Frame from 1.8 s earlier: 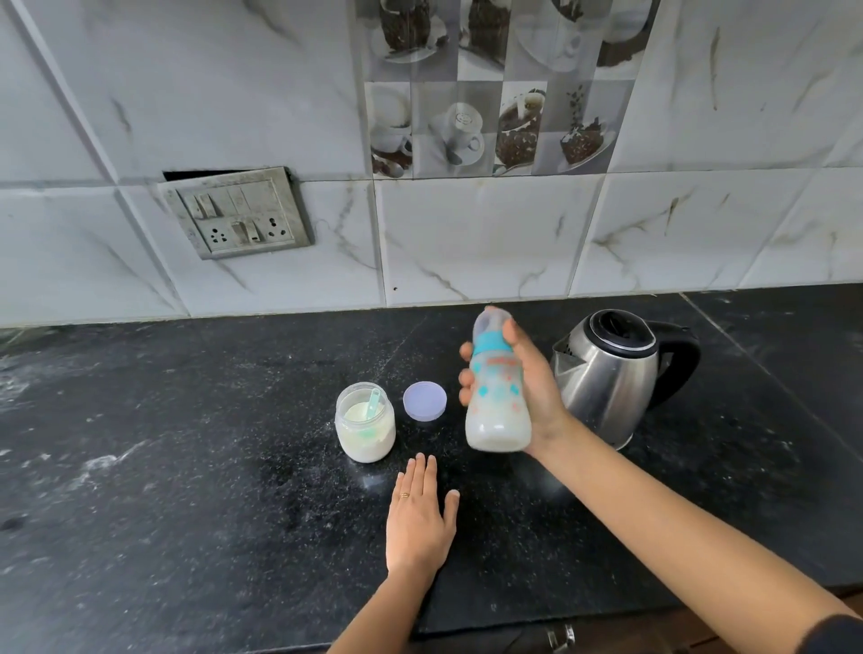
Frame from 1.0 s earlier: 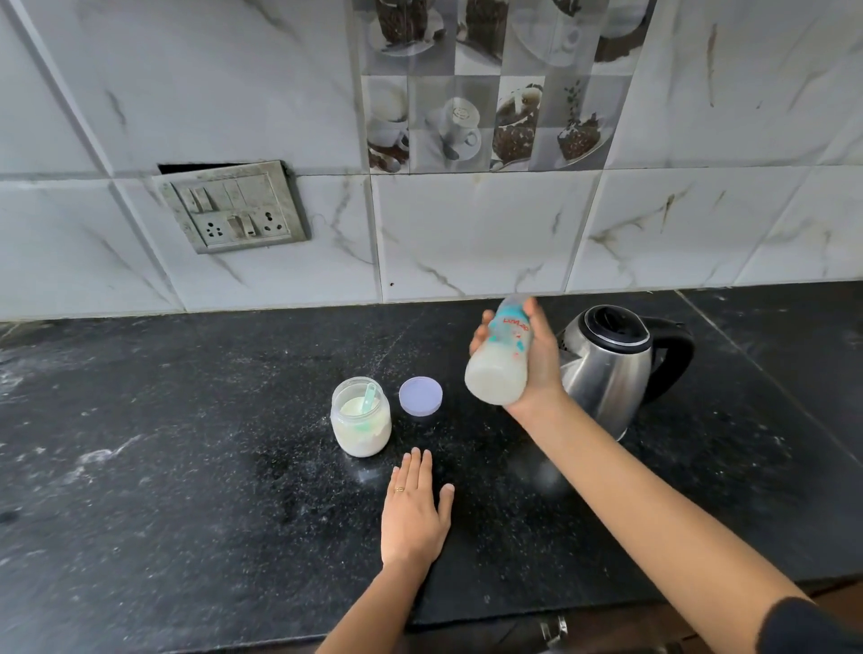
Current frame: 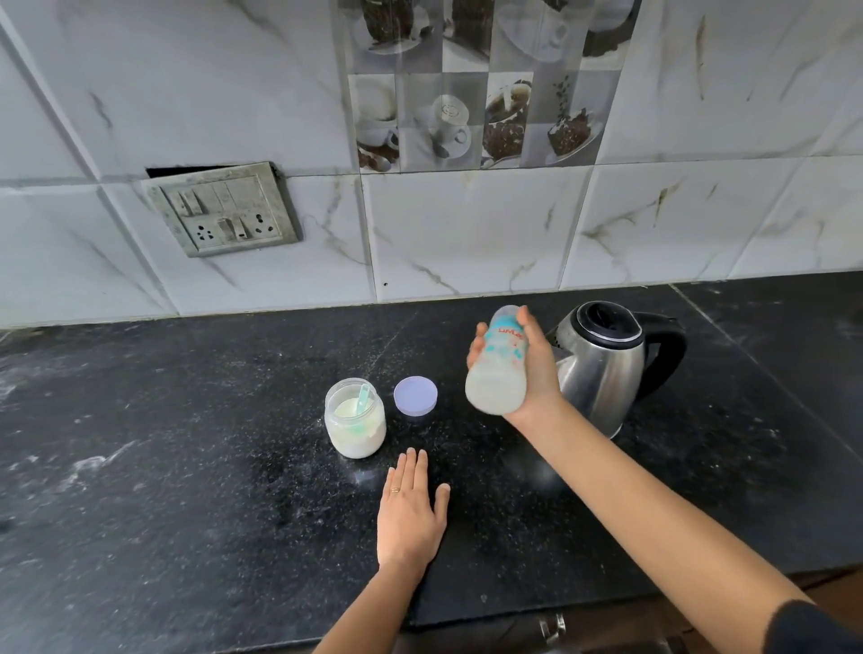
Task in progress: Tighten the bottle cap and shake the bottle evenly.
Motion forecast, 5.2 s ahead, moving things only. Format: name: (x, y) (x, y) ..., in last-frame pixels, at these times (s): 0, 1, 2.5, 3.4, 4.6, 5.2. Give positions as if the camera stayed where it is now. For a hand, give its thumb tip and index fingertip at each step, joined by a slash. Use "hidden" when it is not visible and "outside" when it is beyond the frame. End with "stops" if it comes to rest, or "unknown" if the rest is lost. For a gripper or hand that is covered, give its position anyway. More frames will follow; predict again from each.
baby bottle with blue collar: (500, 361) (479, 362) (496, 374) (489, 393) (506, 350) (491, 352)
right hand: (508, 307)/(480, 328) (483, 302)/(455, 322) (494, 310)/(468, 327) (487, 329)/(460, 340) (516, 293)/(488, 310) (498, 293)/(470, 312)

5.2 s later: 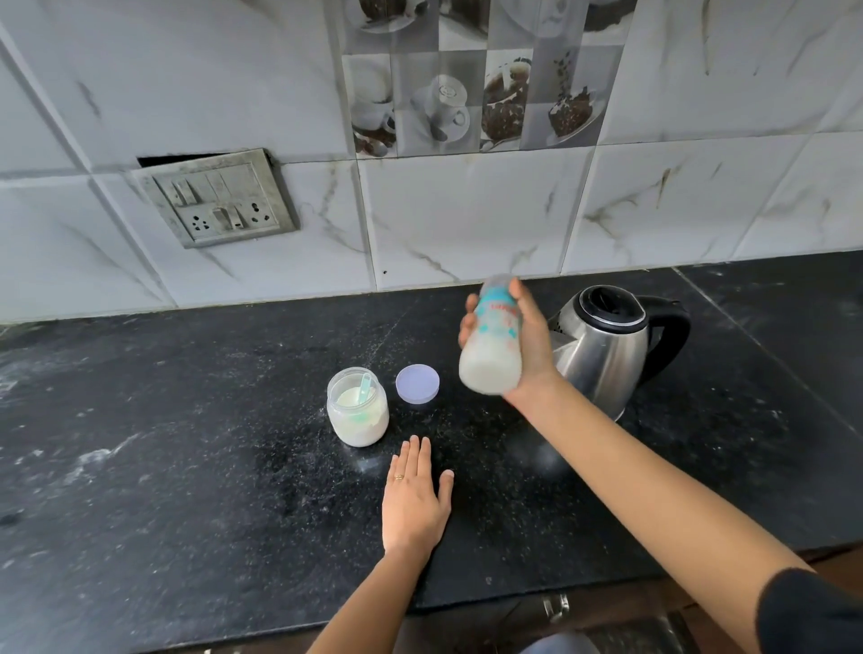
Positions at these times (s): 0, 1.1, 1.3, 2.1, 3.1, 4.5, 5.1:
baby bottle with blue collar: (494, 338) (494, 371) (500, 353) (493, 379) (490, 380) (490, 367) (489, 381)
right hand: (500, 278)/(472, 298) (499, 309)/(470, 319) (507, 297)/(481, 313) (495, 315)/(468, 322) (487, 317)/(465, 323) (489, 302)/(464, 309) (486, 312)/(456, 323)

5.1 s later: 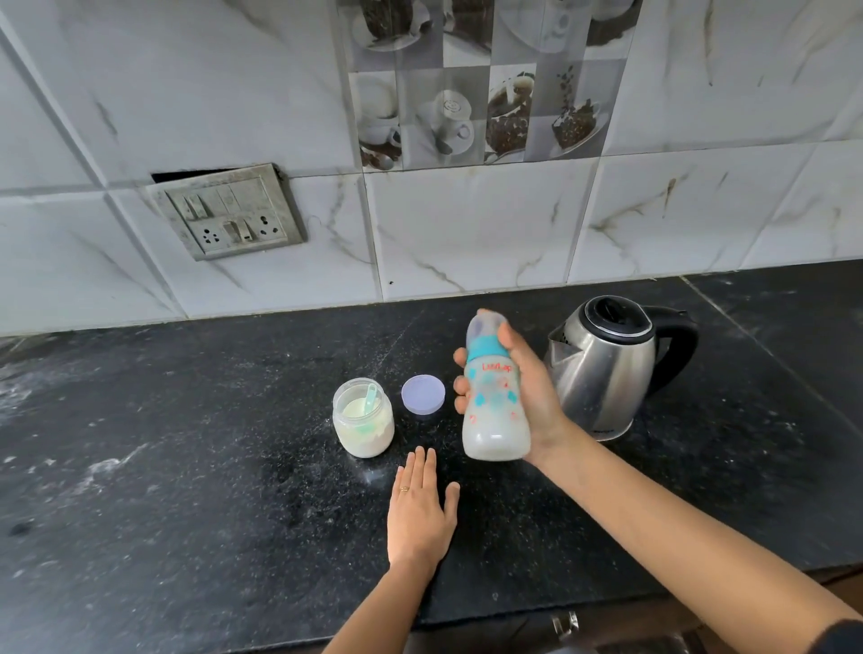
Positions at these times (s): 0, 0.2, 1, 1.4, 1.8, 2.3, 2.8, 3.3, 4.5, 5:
baby bottle with blue collar: (494, 392) (507, 362) (492, 382) (506, 353) (498, 367) (499, 373) (493, 389) (498, 366) (498, 379) (490, 397)
right hand: (490, 324)/(461, 334) (513, 300)/(486, 316) (491, 315)/(462, 331) (514, 294)/(487, 315) (499, 305)/(473, 328) (500, 312)/(471, 327) (490, 326)/(459, 331) (507, 308)/(479, 325) (500, 319)/(472, 328) (477, 341)/(448, 317)

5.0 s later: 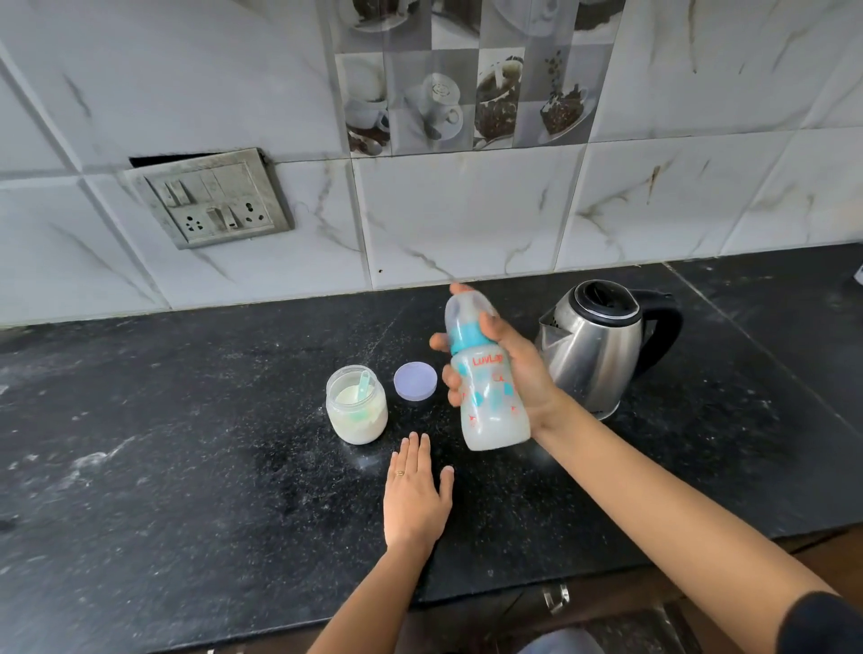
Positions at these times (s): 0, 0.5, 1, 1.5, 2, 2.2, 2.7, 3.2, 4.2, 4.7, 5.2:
baby bottle with blue collar: (487, 378) (483, 347) (489, 363) (504, 366) (508, 348) (493, 380) (504, 328) (499, 360) (493, 379) (501, 387) (504, 369)
right hand: (474, 322)/(443, 301) (476, 296)/(448, 285) (484, 311)/(458, 304) (501, 308)/(474, 299) (521, 291)/(487, 298) (492, 316)/(468, 309) (515, 268)/(482, 288) (508, 300)/(475, 306) (487, 314)/(465, 302) (501, 325)/(476, 318) (508, 313)/(484, 305)

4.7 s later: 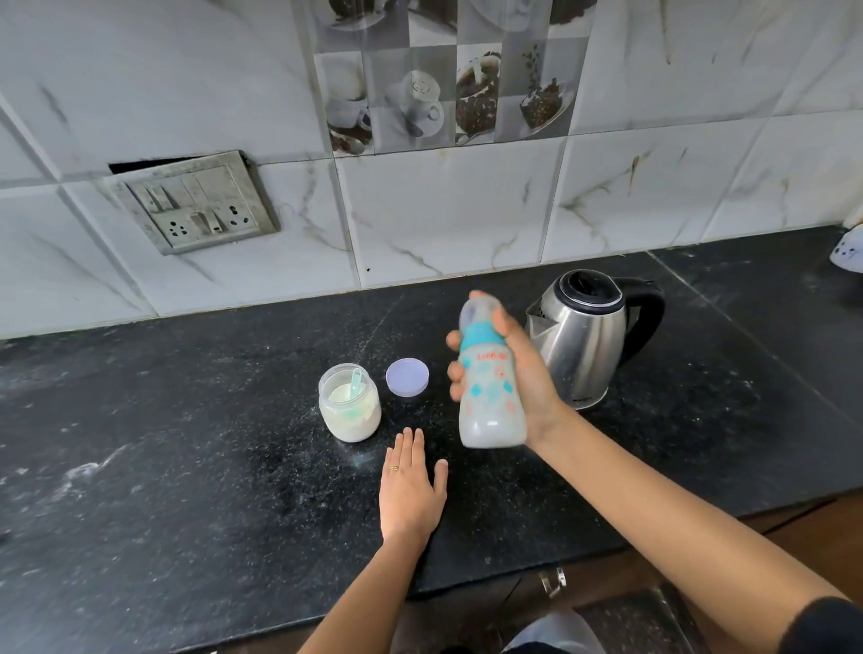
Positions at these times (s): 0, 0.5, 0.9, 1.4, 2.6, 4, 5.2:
baby bottle with blue collar: (489, 378) (492, 360) (494, 377) (488, 375) (475, 393) (473, 387) (485, 339)
right hand: (487, 316)/(462, 311) (493, 304)/(470, 298) (489, 317)/(466, 318) (486, 315)/(464, 318) (470, 328)/(447, 332) (470, 320)/(449, 316) (495, 284)/(462, 302)

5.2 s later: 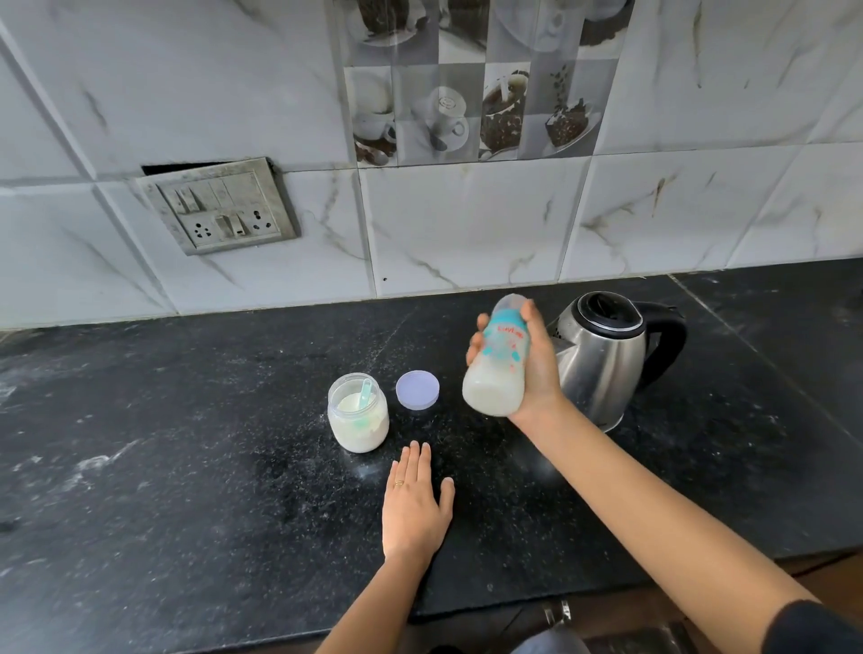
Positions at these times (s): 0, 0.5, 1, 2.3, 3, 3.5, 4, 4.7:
baby bottle with blue collar: (499, 359) (495, 387) (505, 353) (498, 357) (487, 333) (487, 346) (476, 357) (472, 347)
right hand: (512, 303)/(477, 319) (495, 321)/(467, 322) (521, 291)/(487, 310) (503, 329)/(481, 344) (494, 302)/(487, 267) (499, 304)/(486, 302) (484, 314)/(466, 304) (479, 304)/(464, 288)

